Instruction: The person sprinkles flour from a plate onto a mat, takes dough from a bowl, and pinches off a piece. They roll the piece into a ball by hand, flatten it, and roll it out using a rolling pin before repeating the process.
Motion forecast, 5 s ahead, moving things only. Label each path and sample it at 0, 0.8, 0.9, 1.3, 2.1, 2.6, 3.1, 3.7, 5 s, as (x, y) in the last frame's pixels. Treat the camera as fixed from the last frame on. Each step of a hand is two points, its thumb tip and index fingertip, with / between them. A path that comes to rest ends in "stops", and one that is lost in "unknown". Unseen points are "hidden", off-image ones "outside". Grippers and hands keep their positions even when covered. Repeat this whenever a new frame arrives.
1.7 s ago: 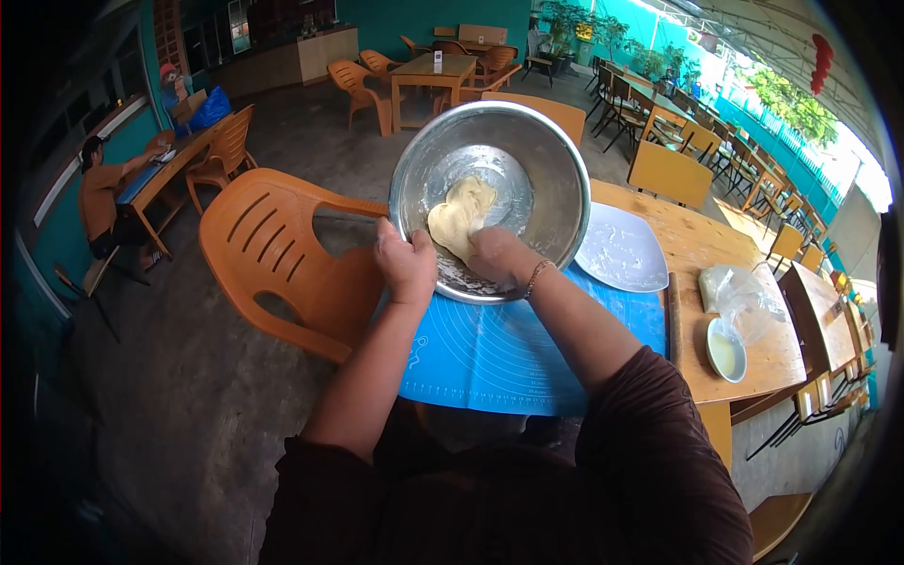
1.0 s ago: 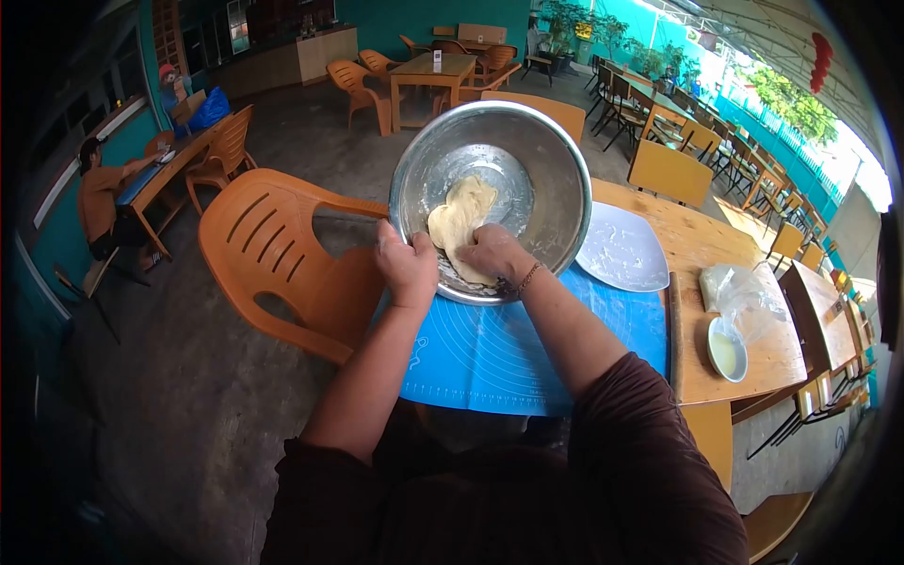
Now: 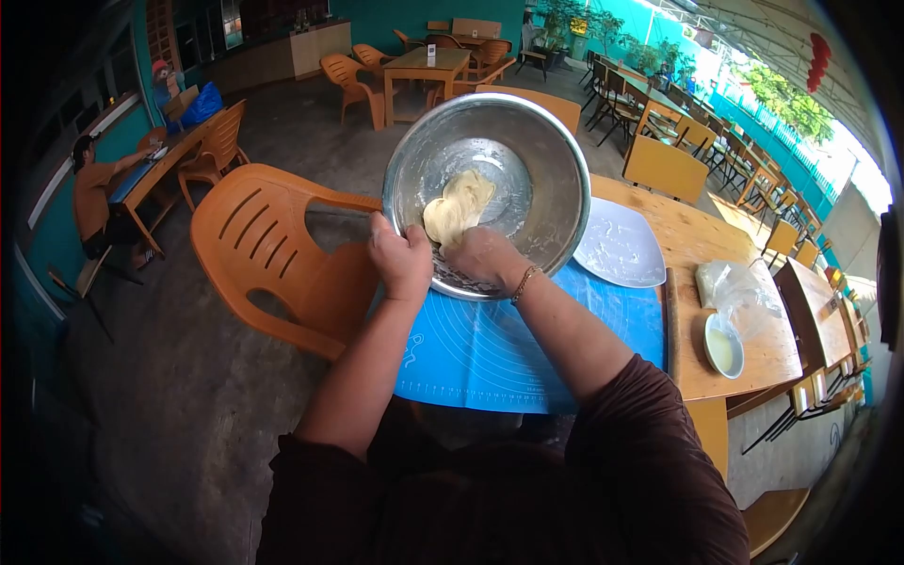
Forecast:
steel mixing bowl: (486, 195) (488, 196) (490, 197) (493, 199) (500, 201) stops
large lump of dough: (456, 210) (459, 213) (461, 214) (469, 218) (491, 204) (465, 217) (485, 232) (509, 238) (496, 265)
right hand: (459, 257)/(467, 259) (472, 262)/(473, 268) (476, 272)/(478, 275) (482, 296)/(487, 292) (526, 175)/(520, 163) (463, 224)/(479, 183) (478, 192)/(493, 173) (459, 222)/(461, 220) (489, 205)/(513, 211)

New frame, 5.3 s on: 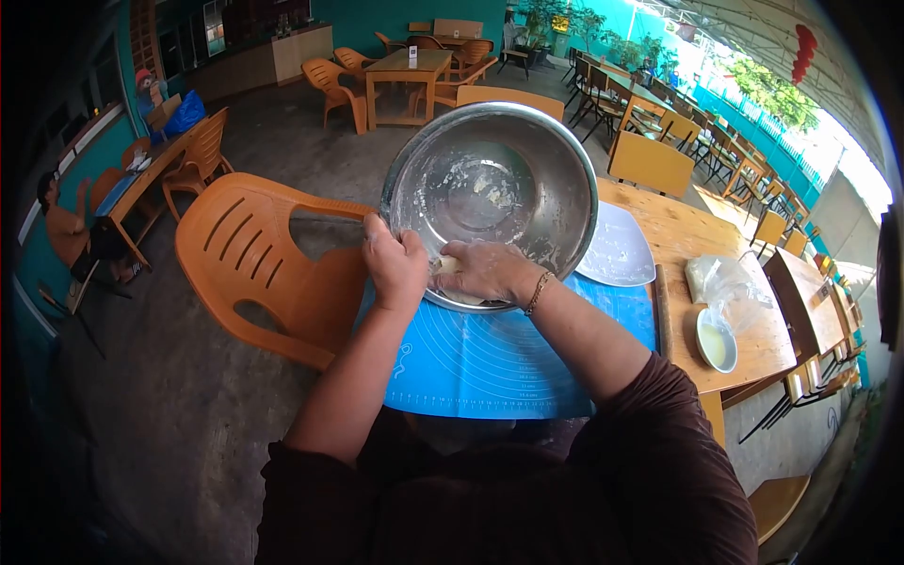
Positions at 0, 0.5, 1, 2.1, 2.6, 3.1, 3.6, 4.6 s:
steel mixing bowl: (490, 205) (476, 184) stops
large lump of dough: (452, 266) (509, 186) (575, 214) (534, 303) (547, 285) (513, 276) (497, 282) (555, 259)
left hand: (405, 231)/(391, 225) (409, 199)/(393, 190) (401, 171)/(361, 168) (505, 226)/(556, 251) (529, 234)/(559, 243) (517, 216)/(535, 235) (491, 223)/(509, 230) (494, 344)/(472, 298)
right hand: (433, 281)/(454, 256) (498, 170)/(496, 164) (609, 163)/(585, 164) (558, 269)/(549, 234) (544, 243)/(550, 240) (551, 221)/(511, 219) (493, 231)/(484, 243) (563, 220)/(562, 213)

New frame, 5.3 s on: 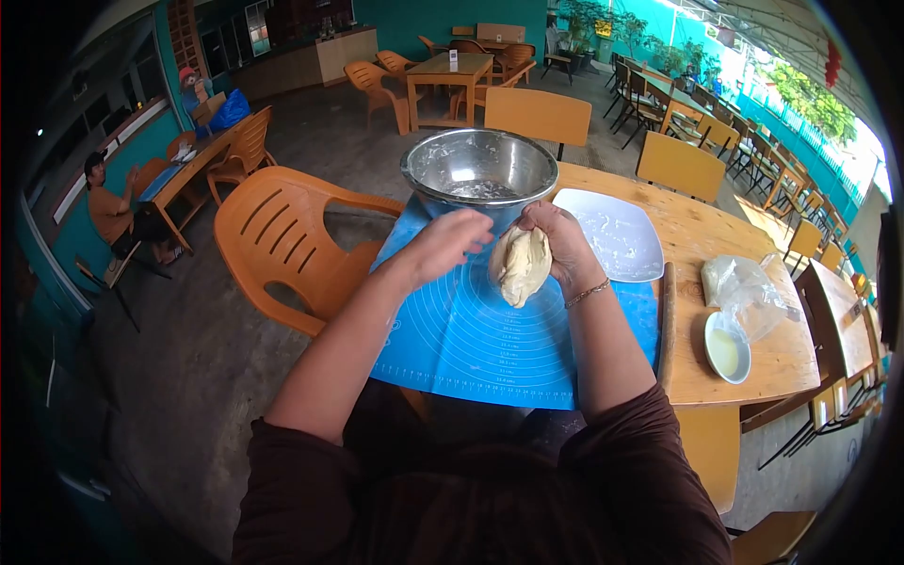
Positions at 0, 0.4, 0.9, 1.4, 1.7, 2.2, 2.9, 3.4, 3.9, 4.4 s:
large lump of dough: (521, 264) (502, 283) (497, 279) (494, 281) (493, 275) (467, 268) (501, 272) (484, 268) (470, 259) (486, 264)
left hand: (489, 216)/(490, 228) (517, 236)/(531, 239) (511, 251)/(527, 259) (508, 251)/(524, 262) (504, 241)/(522, 255) (467, 200)/(504, 218) (494, 215)/(517, 248) (507, 268)/(506, 243) (485, 234)/(496, 238) (479, 208)/(502, 253)
right hand: (524, 215)/(522, 218) (521, 189)/(502, 212) (542, 260)/(551, 249) (556, 346)/(580, 306) (560, 326)/(588, 296) (459, 238)/(477, 207) (513, 235)/(510, 233) (503, 233)/(508, 230) (498, 229)/(487, 240) (501, 245)/(505, 241)

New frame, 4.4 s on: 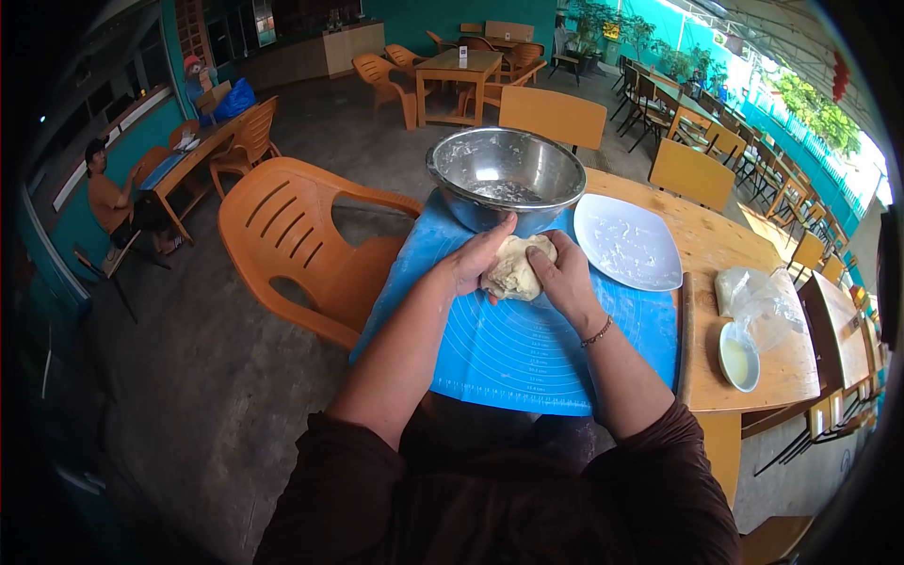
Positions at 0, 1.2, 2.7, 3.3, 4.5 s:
large lump of dough: (516, 268) (495, 299) (460, 295) (460, 297) (428, 302)
left hand: (513, 211)/(532, 258) (522, 278)/(487, 240) (474, 307)/(468, 283) (474, 307)/(470, 292) (440, 321)/(426, 272)
right hand: (532, 250)/(534, 246) (535, 232)/(526, 235) (496, 309)/(477, 271) (494, 316)/(477, 280) (514, 259)/(516, 242)

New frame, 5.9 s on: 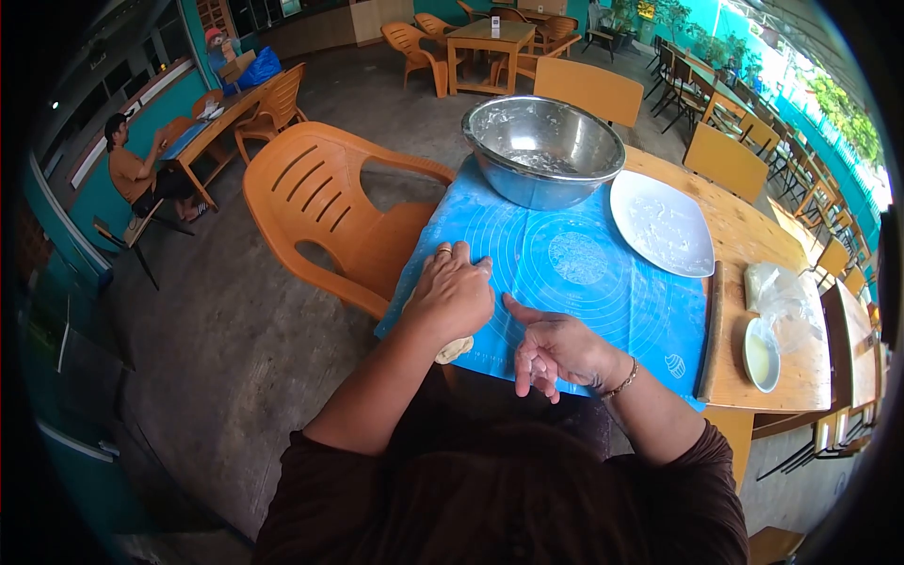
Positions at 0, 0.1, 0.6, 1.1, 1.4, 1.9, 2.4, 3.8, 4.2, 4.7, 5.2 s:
large lump of dough: (445, 328) (446, 328) (443, 312) (443, 312) (443, 312) (443, 312) (443, 312) (443, 296) (504, 289) (493, 310) (451, 297)
left hand: (481, 281)/(482, 261) (481, 280)/(480, 266) (525, 308)/(527, 292) (537, 351)/(536, 314) (544, 352)/(538, 314) (545, 348)/(538, 314) (571, 327)/(569, 296) (466, 292)/(457, 259) (523, 291)/(505, 249) (519, 282)/(518, 240) (473, 250)/(456, 243)
right hand: (528, 346)/(513, 307) (530, 346)/(514, 306) (539, 346)/(554, 344) (553, 350)/(562, 339) (549, 312)/(559, 300) (546, 243)/(559, 237) (597, 346)/(629, 301) (500, 256)/(497, 256) (510, 271)/(509, 254) (513, 272)/(519, 254) (616, 217)/(613, 217)

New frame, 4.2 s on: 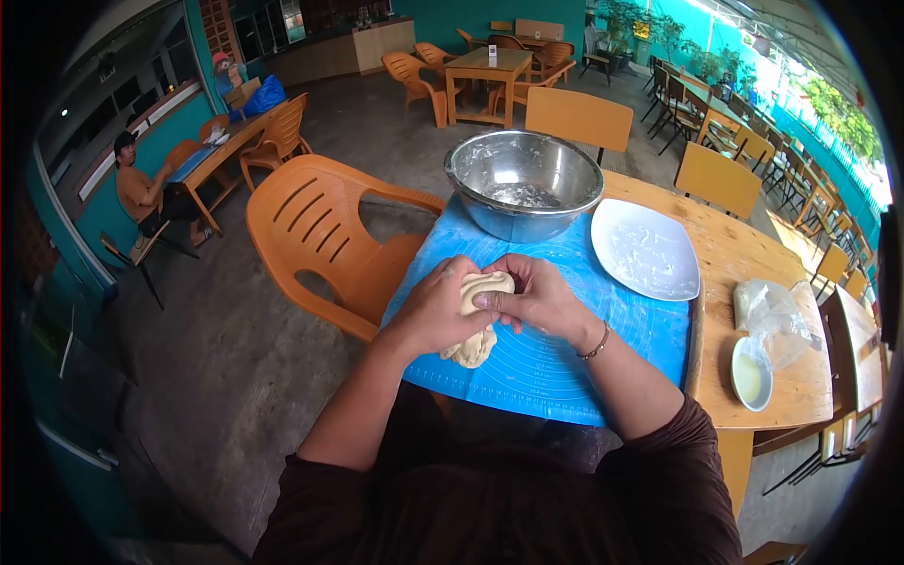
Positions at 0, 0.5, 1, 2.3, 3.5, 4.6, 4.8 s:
large lump of dough: (476, 319) (465, 339) (431, 326) (409, 330) stops
small piece of dough: hidden hidden (579, 258) hidden (528, 299) (477, 315) (485, 312)
left hand: (495, 321)/(480, 282) (492, 312)/(491, 273) (451, 283)/(438, 276) (486, 248)/(524, 226) (526, 292)/(560, 283) (471, 324)/(485, 278) (483, 322)/(497, 277)
right hand: (481, 303)/(483, 286) (484, 304)/(489, 287) (572, 250)/(573, 249) (476, 298)/(511, 215) (580, 357)/(601, 272) (502, 400)/(483, 300) (505, 394)/(491, 297)

